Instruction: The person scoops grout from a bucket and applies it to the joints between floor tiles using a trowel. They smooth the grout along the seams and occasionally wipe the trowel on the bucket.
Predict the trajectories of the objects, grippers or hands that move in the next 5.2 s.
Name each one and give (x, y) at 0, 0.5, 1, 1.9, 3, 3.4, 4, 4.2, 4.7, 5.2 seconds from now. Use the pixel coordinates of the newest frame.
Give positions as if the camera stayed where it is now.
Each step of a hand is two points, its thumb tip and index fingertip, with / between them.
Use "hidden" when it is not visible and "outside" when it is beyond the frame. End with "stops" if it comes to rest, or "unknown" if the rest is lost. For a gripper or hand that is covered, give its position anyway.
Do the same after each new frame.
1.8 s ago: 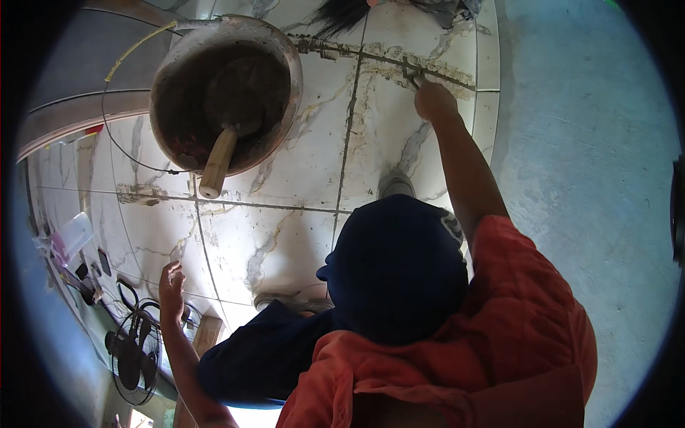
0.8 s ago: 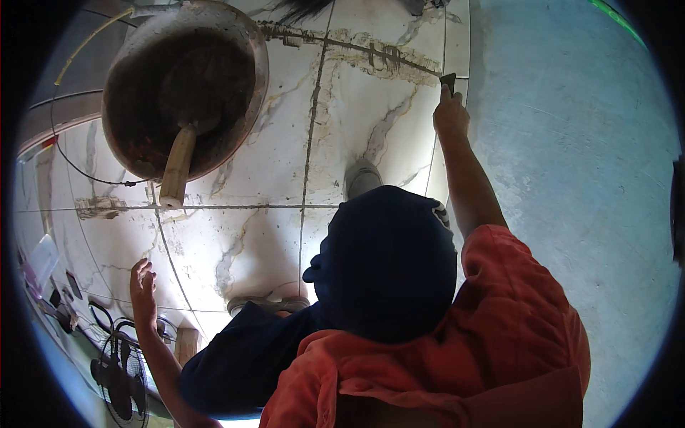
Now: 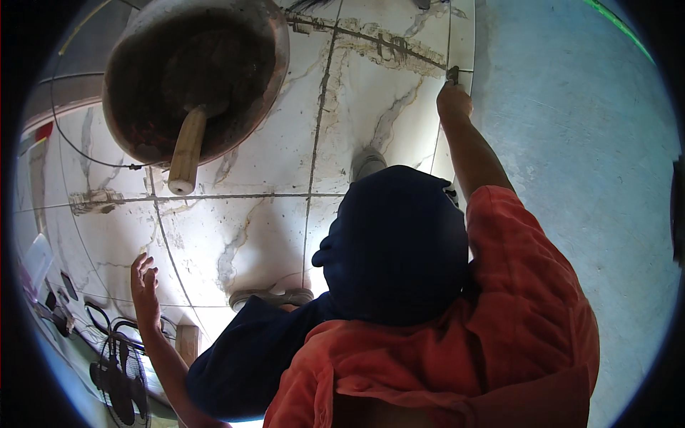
small metal putty knife with wooden handle: (453, 79) (464, 79) (468, 86) (344, 18) (472, 73) (458, 73) (459, 81) (467, 77) outside (277, 12)
left hand: (149, 268)/(145, 254) (149, 269)/(148, 257) (149, 269)/(146, 256) (156, 304)/(149, 291) (150, 280)/(146, 267) (150, 282)/(147, 268) (151, 284)/(148, 271) (151, 281)/(148, 267) (154, 280)/(150, 266) (152, 301)/(147, 284)
right hand: (448, 86)/(453, 89) (461, 85)/(464, 85) (465, 95)/(467, 91) (339, 23)/(339, 20) (473, 91)/(470, 70) (455, 83)/(458, 74) (454, 88)/(459, 83) (461, 86)/(465, 82) (410, 31)/outside (212, 41)/(206, 45)

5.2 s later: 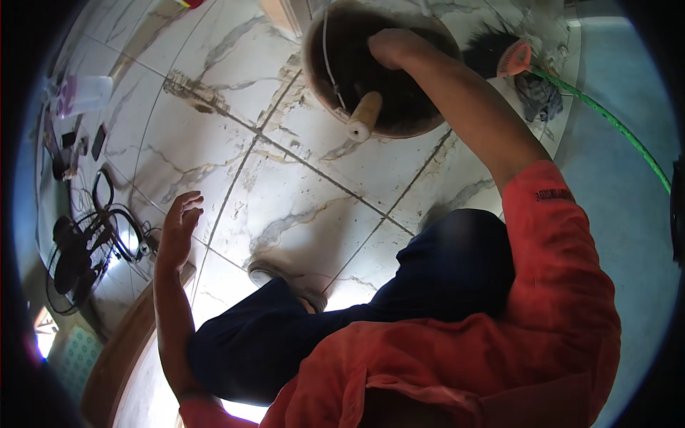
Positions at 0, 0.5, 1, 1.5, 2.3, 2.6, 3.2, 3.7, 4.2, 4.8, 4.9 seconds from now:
small metal putty knife with wooden handle: (454, 71) (382, 50) (456, 98) (511, 149) (523, 184) (523, 186) (524, 184) (526, 184) (527, 181) (525, 188) (520, 190)
left hand: (196, 212)/(198, 196) (195, 216)/(197, 199) (192, 216)/(193, 198) (194, 191)/(197, 180) (202, 180)/(203, 172) (202, 183)/(203, 174) (200, 184)/(201, 175) (200, 184)/(200, 176) stops
right hand: (387, 56)/(377, 54) (387, 51)/(372, 48) (374, 54)/(364, 54) (509, 161)/(519, 146) (518, 187)/(519, 191) (519, 191)/(520, 192) (519, 188)/(520, 192) (521, 187)/(519, 192) (521, 183)/(520, 188) (519, 193)/(517, 195) (516, 192)/(514, 194)

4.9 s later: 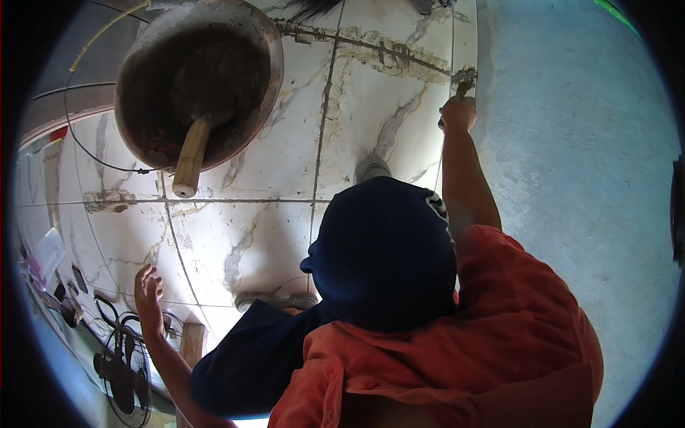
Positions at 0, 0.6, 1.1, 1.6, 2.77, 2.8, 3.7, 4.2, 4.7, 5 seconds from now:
small metal putty knife with wooden handle: (460, 93) (455, 85) (457, 80) (458, 78) (460, 88) (455, 92) (449, 100) (443, 127) (430, 123) (431, 123)
left hand: (150, 278)/(149, 267) (150, 280)/(149, 270) (150, 280)/(149, 269) (149, 277)/(148, 267) (150, 272)/(149, 262) (150, 274)/(149, 264) (150, 269)/(150, 260) (151, 268)/(151, 258) (151, 263)/(151, 253) (148, 249)/(147, 239)
right hand: (456, 98)/(456, 100) (447, 93)/(452, 92) (453, 91)/(457, 88) (453, 88)/(456, 87) (441, 89)/(444, 90) (440, 91)/(442, 93) (447, 99)/(443, 104) (441, 125)/(436, 131) (434, 133)/(434, 124) (428, 133)/(432, 122)

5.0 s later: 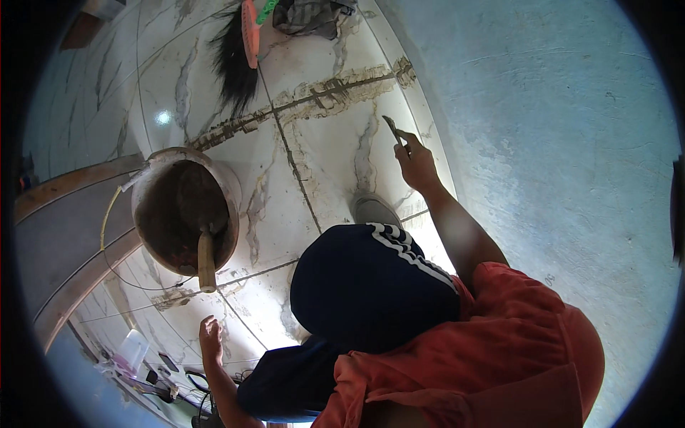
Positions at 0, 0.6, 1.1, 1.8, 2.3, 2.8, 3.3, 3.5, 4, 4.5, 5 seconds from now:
small metal putty knife with wooden handle: (396, 135) (393, 81) (402, 90) (407, 89) (392, 87) (372, 130) (394, 114) (387, 119) (386, 131) (372, 150) (357, 142)
left hand: (215, 325)/(213, 318) (217, 332)/(214, 325) (216, 329)/(214, 322) (217, 332)/(215, 324) (219, 335)/(216, 327) (219, 334)/(216, 326) (218, 330)/(216, 322) (217, 329)/(215, 321) (219, 329)/(216, 320) (262, 342)/(262, 333) (310, 258)/(310, 245)
right hand: (396, 146)/(398, 131) (392, 91)/(393, 80) (398, 101)/(401, 89) (403, 100)/(406, 90) (391, 96)/(391, 85) (377, 137)/(373, 127) (404, 128)/(398, 109) (396, 133)/(394, 111) (393, 145)/(392, 133) (377, 163)/(380, 148) (362, 157)/(362, 148)

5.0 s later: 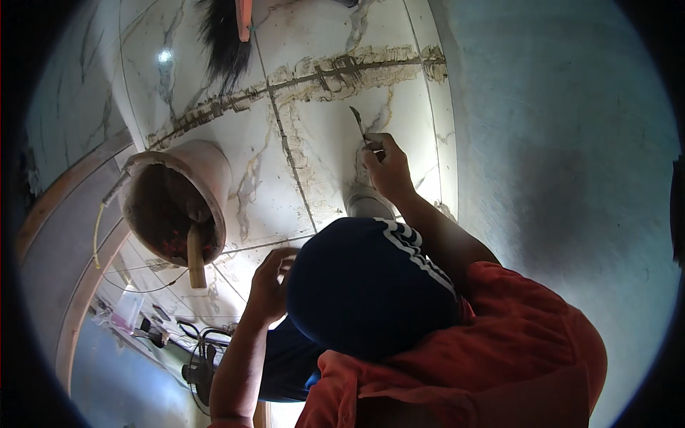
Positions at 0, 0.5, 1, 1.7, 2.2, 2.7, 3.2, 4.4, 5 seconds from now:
small metal putty knife with wooden handle: (363, 133) (375, 116) (375, 124) (398, 97) (401, 78) (388, 81) (381, 80) (364, 92) (369, 97)
left hand: (296, 267)/(297, 251) (342, 135)/(340, 131) (376, 126)/(379, 138) (394, 101)/(387, 106) (392, 95)/(389, 91) (377, 92)/(372, 93) (374, 84)/(369, 93) (361, 98)/(361, 105) (367, 104)/(366, 111)
right hand: (365, 152)/(368, 139) (371, 136)/(377, 121) (377, 159)/(385, 137) (403, 125)/(399, 92) (405, 107)/(416, 74) (406, 102)/(423, 74) (399, 86)/(422, 69) (404, 112)/(426, 88) (402, 109)/(426, 90)

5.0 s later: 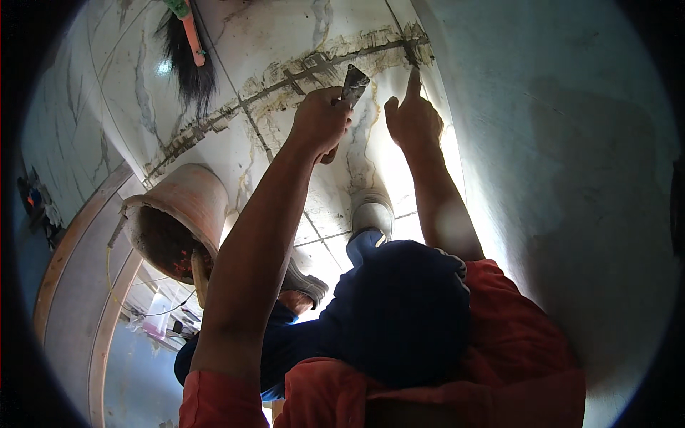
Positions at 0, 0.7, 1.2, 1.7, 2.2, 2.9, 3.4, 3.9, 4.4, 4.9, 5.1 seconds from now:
small metal putty knife with wooden handle: (350, 94) (373, 84) (395, 84) (371, 95) (368, 100) (363, 105) (367, 100) (365, 100) (353, 106) (370, 116) (401, 114)
left hand: (349, 102)/(350, 110) (374, 92)/(377, 104) (387, 91)/(389, 98) (367, 98)/(372, 110) (365, 105)/(369, 113) (363, 111)/(367, 117) (365, 107)/(371, 115) (362, 105)/(366, 109) (352, 112)/(359, 117) (369, 125)/(380, 130) (378, 121)/(384, 115)
right hand: (394, 101)/(420, 73) (387, 118)/(378, 83) (408, 117)/(420, 79) (404, 108)/(419, 75) (404, 112)/(414, 79) (403, 110)/(420, 79) (404, 109)/(416, 76) (403, 108)/(418, 75) (390, 113)/(391, 81) (372, 131)/(367, 108) (396, 112)/(397, 96)

